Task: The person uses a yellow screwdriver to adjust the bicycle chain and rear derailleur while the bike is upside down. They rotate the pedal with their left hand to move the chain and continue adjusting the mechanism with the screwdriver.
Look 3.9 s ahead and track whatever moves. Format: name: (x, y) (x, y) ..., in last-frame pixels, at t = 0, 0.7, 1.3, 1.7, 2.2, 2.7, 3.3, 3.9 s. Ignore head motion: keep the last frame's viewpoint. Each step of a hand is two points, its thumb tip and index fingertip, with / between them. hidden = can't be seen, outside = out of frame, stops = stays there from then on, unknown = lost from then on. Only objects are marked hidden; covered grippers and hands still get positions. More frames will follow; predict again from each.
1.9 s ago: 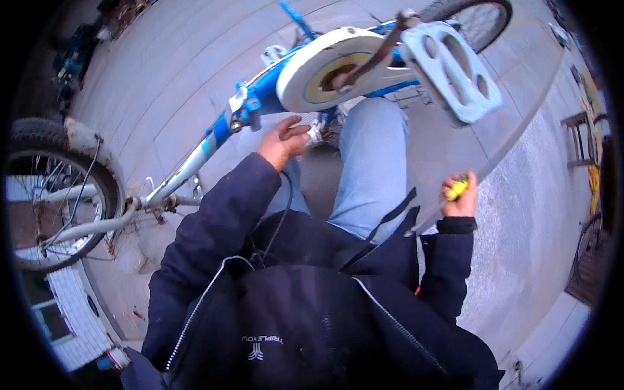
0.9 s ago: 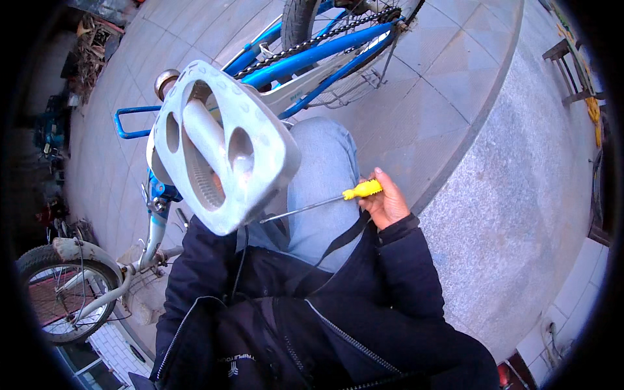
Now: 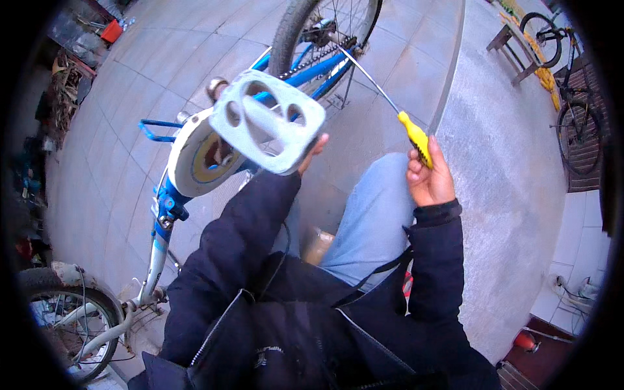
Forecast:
yellow-handled screwdriver: (405, 120) (398, 117) (399, 101) (399, 111) (396, 116) (384, 117) (385, 121) (384, 122)
left hand: (321, 137)/(320, 128) (322, 100)/(321, 95) (320, 94)/(317, 84) (318, 96)/(315, 87) (329, 92)/(324, 79) (325, 85)/(325, 78) (322, 83)/(327, 78) (321, 82)/(329, 79)
right hand: (436, 140)/(419, 140) (422, 128)/(413, 133) (423, 109)/(414, 115) (425, 118)/(416, 125) (421, 122)/(416, 129) (412, 125)/(404, 131) (412, 131)/(403, 136) (411, 132)/(400, 136)

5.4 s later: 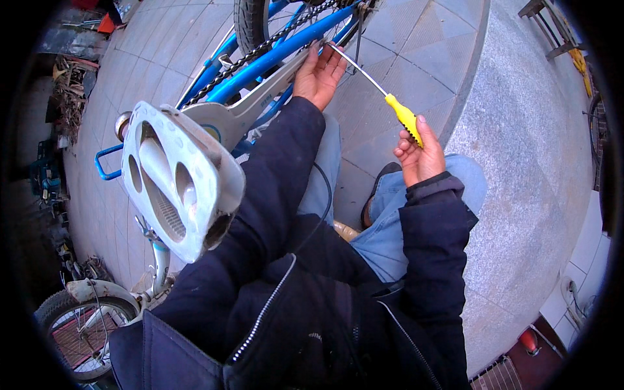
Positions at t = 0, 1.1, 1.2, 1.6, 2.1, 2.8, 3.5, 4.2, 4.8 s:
right hand: (425, 119)/(411, 121) (425, 115)/(406, 122) (427, 113)/(405, 123) (416, 110)/(407, 115) (411, 113)/(400, 120) (414, 115)/(397, 127) (421, 114)/(413, 116) (409, 114)/(396, 128) (401, 117)/(404, 120)

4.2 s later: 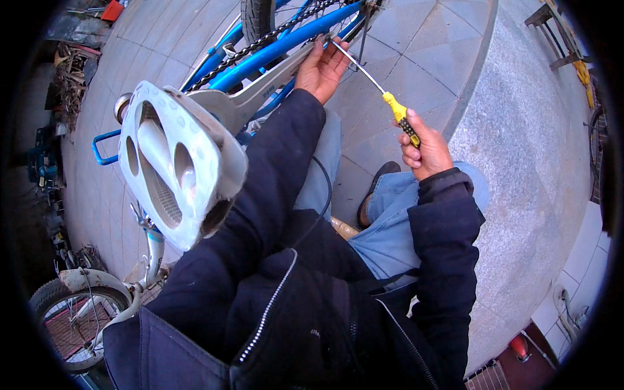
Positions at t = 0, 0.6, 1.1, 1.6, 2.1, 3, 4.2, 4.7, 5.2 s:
right hand: (414, 112)/(400, 126) (405, 114)/(408, 118) (411, 108)/(404, 117) (408, 107)/(404, 114) (407, 106)/(403, 115) (411, 106)/(402, 114) (402, 112)/(398, 114) (435, 99)/(413, 104) (428, 102)/(413, 111)

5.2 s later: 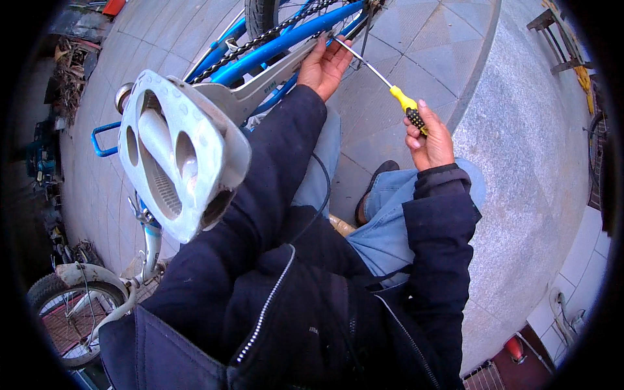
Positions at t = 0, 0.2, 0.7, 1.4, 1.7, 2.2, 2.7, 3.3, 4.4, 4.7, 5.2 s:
right hand: (430, 100)/(414, 109) (436, 100)/(416, 108) (430, 102)/(416, 113) (430, 103)/(416, 112) (428, 107)/(415, 117) (428, 105)/(413, 113) (425, 104)/(409, 113) (421, 105)/(411, 112) (416, 108)/(412, 109) stops

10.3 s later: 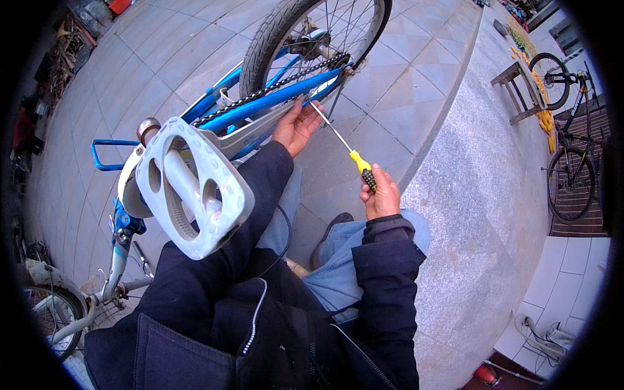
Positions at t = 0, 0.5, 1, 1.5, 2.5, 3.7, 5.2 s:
right hand: (382, 163)/(371, 170) (380, 162)/(371, 169) (376, 164)/(369, 170) (374, 166)/(378, 169) stops

